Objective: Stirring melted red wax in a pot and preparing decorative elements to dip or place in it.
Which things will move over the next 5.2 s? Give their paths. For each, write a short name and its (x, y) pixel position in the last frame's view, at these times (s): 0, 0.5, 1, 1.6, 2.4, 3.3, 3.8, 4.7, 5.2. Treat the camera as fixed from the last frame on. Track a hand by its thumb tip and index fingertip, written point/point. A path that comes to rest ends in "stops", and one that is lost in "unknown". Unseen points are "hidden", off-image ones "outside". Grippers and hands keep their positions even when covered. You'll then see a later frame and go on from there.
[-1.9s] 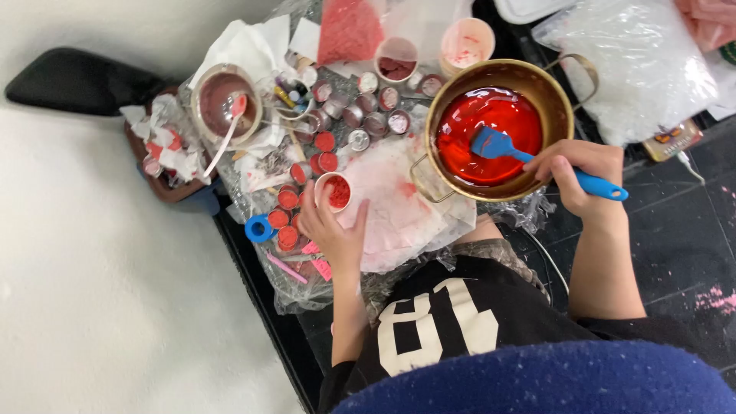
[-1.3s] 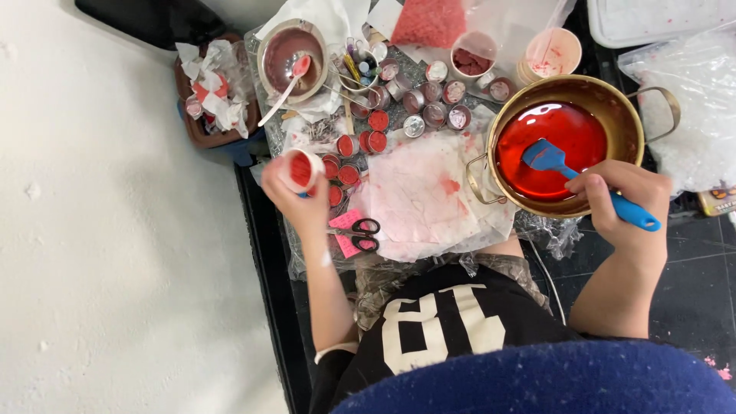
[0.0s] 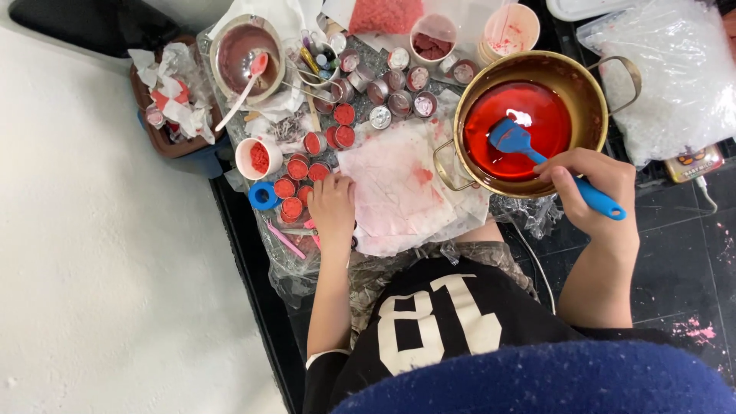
brass pot with two handles: (531, 124) (531, 124) (531, 124) (529, 127) (540, 132) (397, 192) (390, 192) stops
blue silicone spatula: (552, 168) (551, 168) (597, 159) (572, 160) (585, 172) (454, 217) (432, 225) (429, 213) (434, 204)
black-handled scissors: (308, 233) (308, 233) (308, 233) (308, 233) (308, 233) (308, 233) (308, 233) (323, 238) (308, 243)
left hand: (354, 185)/(348, 180) (441, 153)/(432, 144) (473, 143)/(469, 109) (452, 167)/(444, 153) (452, 144)/(453, 129) (338, 237)/(345, 225) (357, 246)/(359, 232) (352, 237)/(324, 215) (330, 248)/(326, 234)
right hand: (554, 163)/(549, 170) (547, 171)/(544, 169) (599, 158)/(598, 162) (576, 159)/(581, 169) (595, 167)/(591, 175) (457, 224)/(462, 223) (428, 225)/(432, 223) (430, 197)/(430, 210) (437, 189)/(435, 200)

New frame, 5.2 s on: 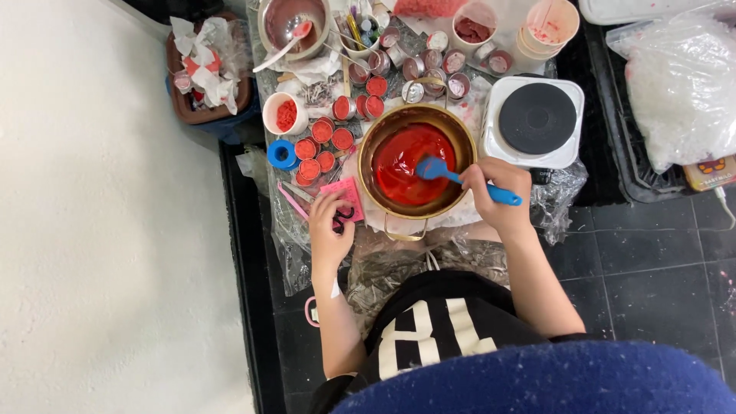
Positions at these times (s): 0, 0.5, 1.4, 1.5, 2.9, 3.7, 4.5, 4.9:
blue silicone spatula: (465, 181) (467, 177) (450, 191) (452, 192) (485, 180) stops
black-handled scissors: (330, 212) (328, 223) (335, 117) stops
pink silicone alphabet mold: (344, 200) (344, 200) (344, 200) (344, 200) (388, 165) (378, 162) (383, 161) (388, 163)
left hand: (349, 222)/(347, 207) (340, 231)/(340, 218) (336, 134)/(332, 113) (337, 141)/(331, 116) (382, 167)/(374, 156) (367, 162)/(360, 155) (367, 161)/(360, 155) (372, 162)/(366, 157)
right hand: (470, 166)/(465, 178) (468, 169)/(464, 177) (445, 193)/(449, 194) (447, 193)/(449, 192) (499, 180)/(503, 175) (496, 183)/(498, 181) (499, 180)/(494, 181) (504, 177)/(499, 180)

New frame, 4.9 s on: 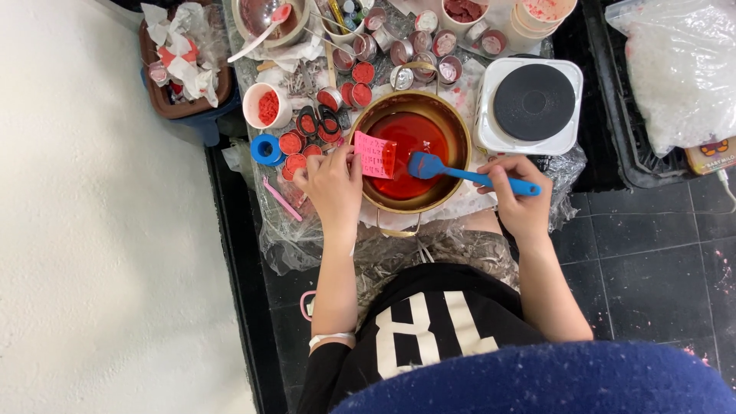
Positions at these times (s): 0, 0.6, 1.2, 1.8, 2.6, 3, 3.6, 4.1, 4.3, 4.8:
blue silicone spatula: (471, 176) (468, 186) (470, 191) (477, 189) (484, 187) (482, 190) (457, 187) stops
left hand: (358, 154)/(352, 149) (361, 154)/(354, 150) (363, 154)/(355, 149) (364, 153)/(356, 149) (364, 153)/(358, 150) (365, 154)/(359, 149) (366, 154)/(360, 149) (373, 158)/(366, 150) stops
right hand: (494, 168)/(488, 171) (488, 178)/(483, 180) (492, 177)/(484, 185) (504, 175)/(495, 183) (513, 170)/(501, 181) (513, 173)/(501, 186) (480, 178)/(473, 184) (473, 177)/(468, 182) stops

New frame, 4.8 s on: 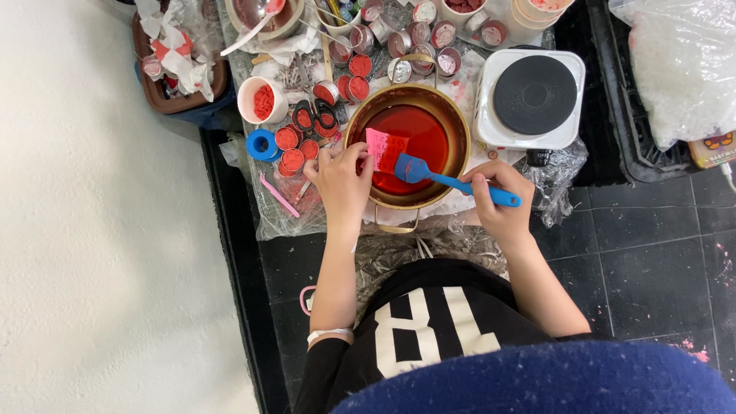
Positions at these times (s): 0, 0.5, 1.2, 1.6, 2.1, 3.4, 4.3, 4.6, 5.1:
blue silicone spatula: (454, 183) (455, 184) (459, 186) (466, 174) (455, 173) (446, 179) (451, 177) (453, 176) (446, 176)
left hand: (370, 156)/(365, 148) (370, 155)/(366, 147) (371, 155)/(366, 147) (370, 154)/(366, 148) (370, 154)/(366, 147) (371, 154)/(368, 149) (368, 153)/(363, 149) (352, 150)/(346, 145) (338, 158)/(333, 146)
right hand: (476, 172)/(471, 177) (477, 174)/(472, 179) (480, 175)/(475, 180) (492, 165)/(484, 170) (478, 164)/(473, 169) (462, 169)/(460, 173) (470, 166)/(466, 171) (473, 164)/(469, 169) (465, 167)/(461, 171)

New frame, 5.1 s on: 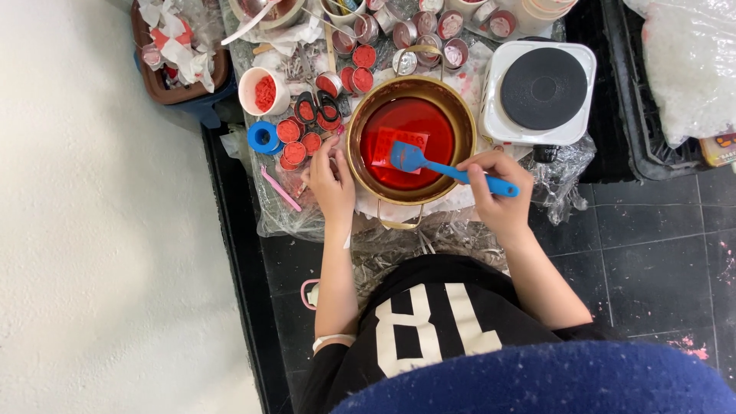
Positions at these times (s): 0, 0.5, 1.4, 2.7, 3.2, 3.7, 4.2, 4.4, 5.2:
blue silicone spatula: (452, 173) (463, 168) (472, 157) (446, 163) (427, 171) (458, 185) (469, 186) (457, 181) (439, 185)
pink silicone alphabet mold: (399, 149) (400, 148) (391, 146) (385, 143) (394, 137) (419, 142) stops
thin metal pin: (307, 181) (307, 181) (307, 181) (307, 181) (307, 181) (309, 179) (310, 185) (307, 187) (432, 159)
left hand: (341, 152)/(336, 140) (347, 153)/(343, 139) (350, 154)/(346, 141) (334, 172)/(327, 160) (309, 194)/(299, 187) (304, 192)/(298, 195) (300, 195)/(295, 198) (297, 191)/(291, 186) (398, 167)/(398, 162)
right hand: (472, 164)/(467, 167) (488, 160)/(482, 165) (495, 151)/(496, 157) (482, 172)/(478, 171) (471, 178)/(466, 179) (506, 179)/(496, 188) (517, 176)/(508, 186) (495, 185)/(490, 183) (444, 147)/(448, 142)

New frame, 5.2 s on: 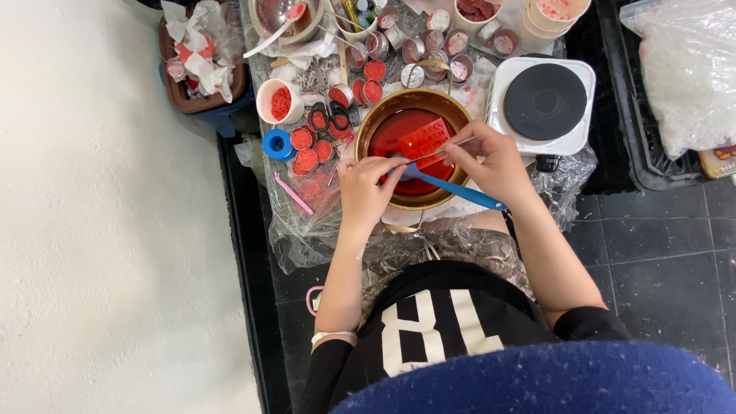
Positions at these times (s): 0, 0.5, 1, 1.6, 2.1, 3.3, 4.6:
thin metal pin: (435, 153) (432, 157) (432, 147) (435, 152) (438, 149) (304, 67) hidden
pink tweezers: (293, 194) (293, 194) (293, 194) (293, 194) (293, 194) (291, 201) (310, 97)
left hand: (404, 168)/(404, 163) (400, 170)/(392, 165) (388, 169)/(385, 160) (394, 164)/(392, 160) (391, 166)/(389, 164) (304, 205)/(298, 216) (336, 162)/(330, 157)
right hand: (449, 150)/(453, 145) (441, 153)/(446, 154) (454, 141)/(456, 136) (451, 144)/(459, 147) (454, 141)/(460, 145) (334, 103)/(338, 96) (377, 132)/(376, 128)

